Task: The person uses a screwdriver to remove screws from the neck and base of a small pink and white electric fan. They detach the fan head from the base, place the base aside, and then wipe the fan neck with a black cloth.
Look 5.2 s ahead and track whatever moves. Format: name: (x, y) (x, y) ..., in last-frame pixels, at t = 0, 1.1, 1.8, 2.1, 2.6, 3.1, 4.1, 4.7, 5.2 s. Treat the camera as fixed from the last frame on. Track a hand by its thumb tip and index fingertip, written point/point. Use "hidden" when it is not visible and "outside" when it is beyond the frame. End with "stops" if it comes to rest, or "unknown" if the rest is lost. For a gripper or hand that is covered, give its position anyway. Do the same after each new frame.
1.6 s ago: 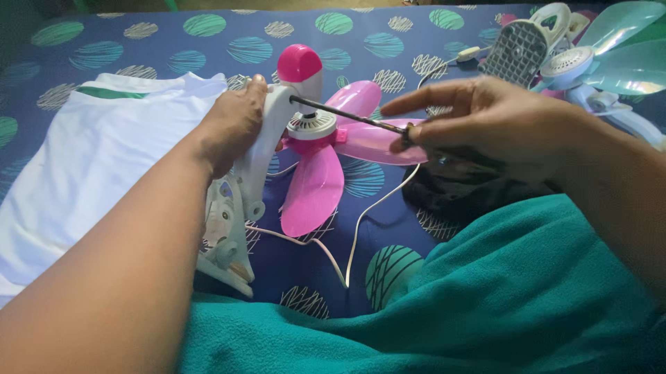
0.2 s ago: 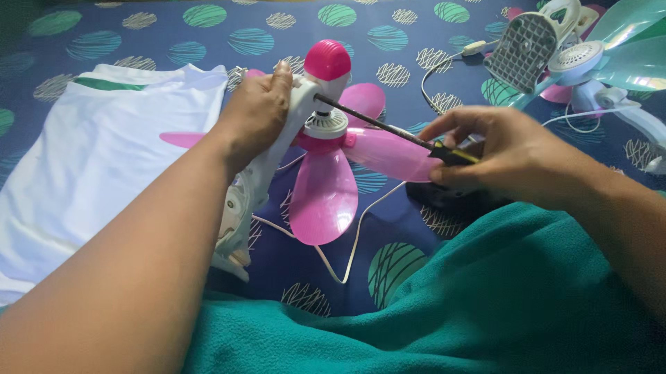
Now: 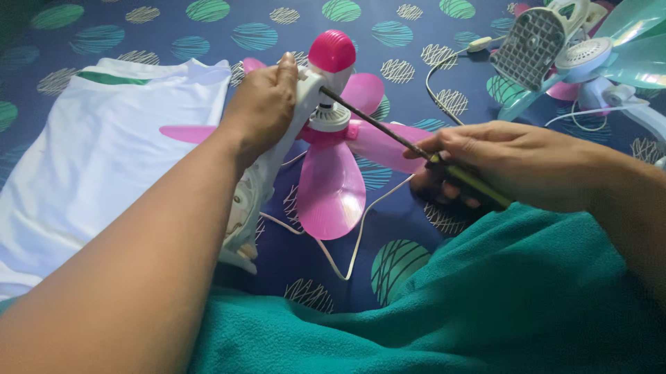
pink and white electric fan: (310, 145) (306, 133) (298, 137) (302, 132) (303, 134) (310, 138) (344, 137) (313, 128) (301, 132)
black and yellow screwdriver: (425, 156) (420, 131) (401, 131) (406, 121) (406, 106) (462, 92) (443, 78) (450, 62) (416, 105)
left hand: (290, 54)/(306, 90) (275, 42)/(305, 79) (257, 50)/(285, 79) (261, 45)/(296, 71) (266, 47)/(296, 81) (292, 53)/(306, 86) (363, 89)/(355, 99) (283, 53)/(308, 70) (270, 53)/(289, 77)
right hand: (444, 153)/(425, 157) (439, 162)/(427, 91) (429, 122)/(411, 147) (419, 133)/(402, 125) (429, 128)/(416, 102) (452, 135)/(435, 116) (398, 55)/(404, 82) (481, 57)/(433, 52) (436, 110)/(422, 98)

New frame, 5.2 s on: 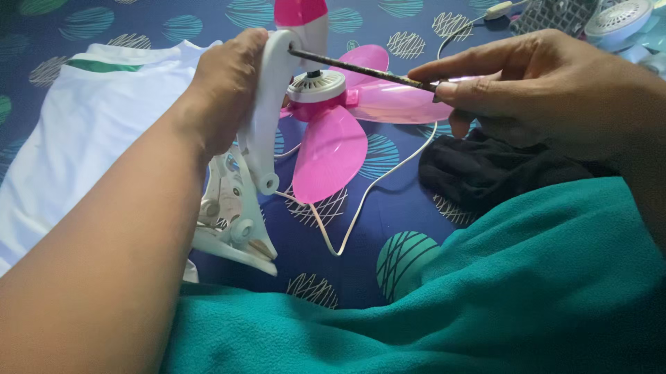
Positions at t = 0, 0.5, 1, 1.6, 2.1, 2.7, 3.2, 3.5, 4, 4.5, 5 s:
pink and white electric fan: (299, 119) (298, 124) (297, 123) (297, 122) (296, 126) (295, 128) (295, 128) (293, 127) stops
black and yellow screwdriver: (425, 86) (420, 88) (421, 89) (421, 88) (419, 94) (408, 93) (410, 116) (401, 104) (400, 127) (394, 103) (405, 94)
left hand: (261, 33)/(284, 59) (262, 38)/(283, 63) (260, 36)/(283, 59) (259, 37)/(281, 62) (266, 41)/(287, 73) (278, 47)/(289, 80) (294, 65)/(270, 66) (290, 64)/(268, 67) (292, 65)/(272, 70) (278, 58)/(261, 65) (282, 63)/(262, 65)
right hand: (447, 92)/(431, 78) (444, 95)/(427, 82) (446, 97)/(427, 83) (442, 95)/(428, 84) (451, 92)/(429, 99) (422, 116)/(413, 97) (421, 114)/(421, 143) (424, 127)/(423, 104) (417, 134)/(408, 148) (410, 118)/(395, 85) (417, 119)/(421, 93)

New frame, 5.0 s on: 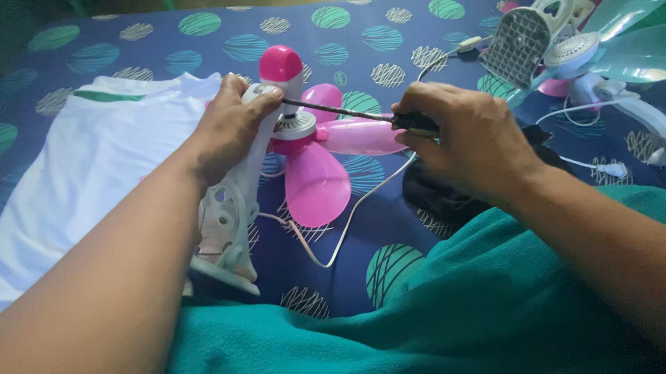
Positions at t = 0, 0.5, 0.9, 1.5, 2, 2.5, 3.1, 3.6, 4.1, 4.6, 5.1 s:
black and yellow screwdriver: (387, 118) (386, 141) (377, 135) (381, 116) (376, 115) (379, 99) (385, 110) (379, 114) (386, 116) (380, 111) (381, 100)
left hand: (277, 92)/(259, 93) (278, 92)/(260, 94) (277, 89)/(261, 95) (267, 83)/(254, 91) (258, 68)/(251, 82) (257, 72)/(252, 84) (268, 80)/(257, 89) (264, 75)/(255, 85) (269, 79)/(256, 87) (264, 73)/(256, 85) (262, 80)/(254, 88)
right hand: (399, 140)/(402, 117) (399, 155)/(391, 137) (376, 154)/(370, 128) (408, 125)/(399, 106) (391, 141)/(406, 120) (417, 115)/(420, 73) (425, 88)/(406, 102) (402, 146)/(404, 112) (410, 128)/(403, 111) (397, 142)/(395, 100) (415, 116)/(413, 80)

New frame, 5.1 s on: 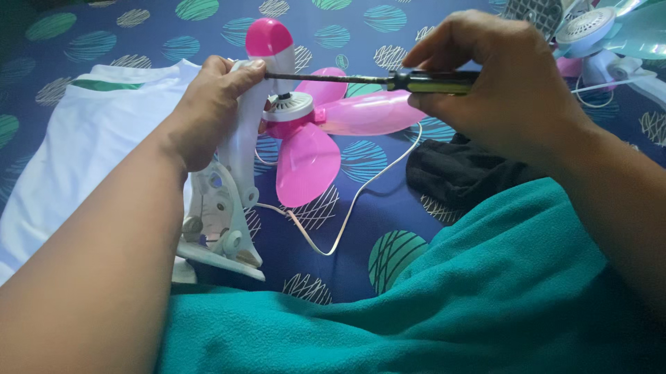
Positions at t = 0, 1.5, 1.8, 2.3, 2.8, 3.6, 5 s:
pink and white electric fan: (279, 135) (282, 136) (279, 133) (286, 134) (286, 115) (292, 102) (310, 129)
black and yellow screwdriver: (381, 80) (392, 90) (385, 103) (395, 93) (401, 121) (394, 93) (406, 122)
left hand: (258, 61)/(250, 72) (264, 61)/(256, 72) (259, 57)/(252, 69) (271, 57)/(261, 69) (289, 41)/(262, 30) (292, 20)/outside (314, 55)/(282, 46)
right hand: (417, 96)/(415, 58) (418, 86)/(410, 90) (411, 101)/(396, 98) (411, 118)/(408, 75) (413, 116)/(391, 136) (401, 115)/(401, 97) (390, 138)/(406, 118)

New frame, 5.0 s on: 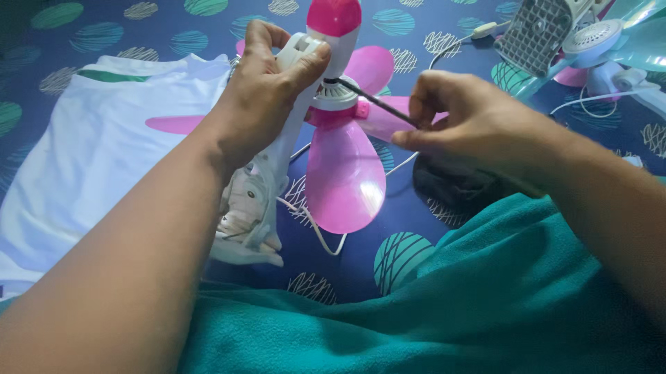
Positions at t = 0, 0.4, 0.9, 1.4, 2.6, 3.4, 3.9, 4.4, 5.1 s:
pink and white electric fan: (317, 127) (360, 114) (358, 93) (351, 79) (316, 122) (294, 119) (296, 124) (297, 124) (301, 129)
black and yellow screwdriver: (414, 124) (449, 110) (467, 119) (475, 104) (468, 95) (408, 73) (406, 73) (408, 71) (396, 41)
left hand: (326, 52)/(293, 43) (386, 93)/(354, 53) (402, 100)/(364, 19) (373, 114)/(362, 20) (337, 72)/(335, 40) (239, 18)/(278, 54) (254, 27)/(284, 65) (254, 24)/(288, 58) (265, 25)/(286, 45)
right hand: (398, 138)/(414, 120) (413, 18)/(411, 57) (445, 30)/(444, 52) (455, 31)/(427, 61) (457, 59)/(427, 70) (454, 95)/(433, 63) (459, 87)/(430, 60) (454, 82)/(421, 58) (444, 60)/(424, 64)

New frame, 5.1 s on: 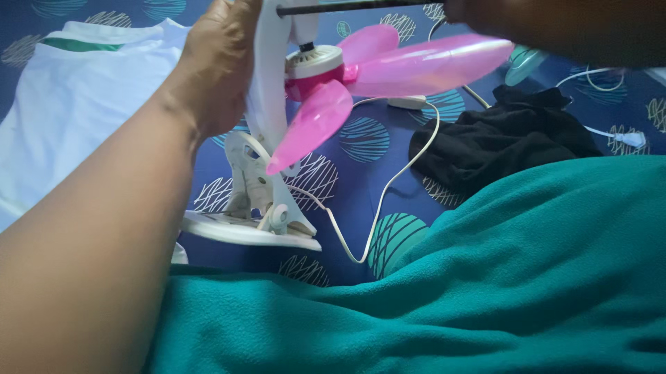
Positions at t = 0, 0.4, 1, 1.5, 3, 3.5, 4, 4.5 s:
pink and white electric fan: (297, 102) (298, 107) (293, 103) (297, 113) (319, 121) (298, 113) stops
black and yellow screwdriver: (406, 2) (388, 2) (415, 15) (425, 33) (439, 104) (408, 75) (290, 120) (164, 120)
left hand: outside/(280, 3) outside/(289, 24) outside/(289, 29) outside/(300, 37) (304, 73)/(320, 83) (273, 45)/(284, 44) (179, 121)/(184, 118) (142, 134)/(142, 129)
right hand: (459, 26)/(435, 30) (460, 29)/(440, 34) (442, 51)/(441, 12) (468, 17)/(461, 55) (449, 132)/(448, 121) (413, 106)/(404, 108) (296, 146)/(291, 143) (162, 130)/(169, 138)

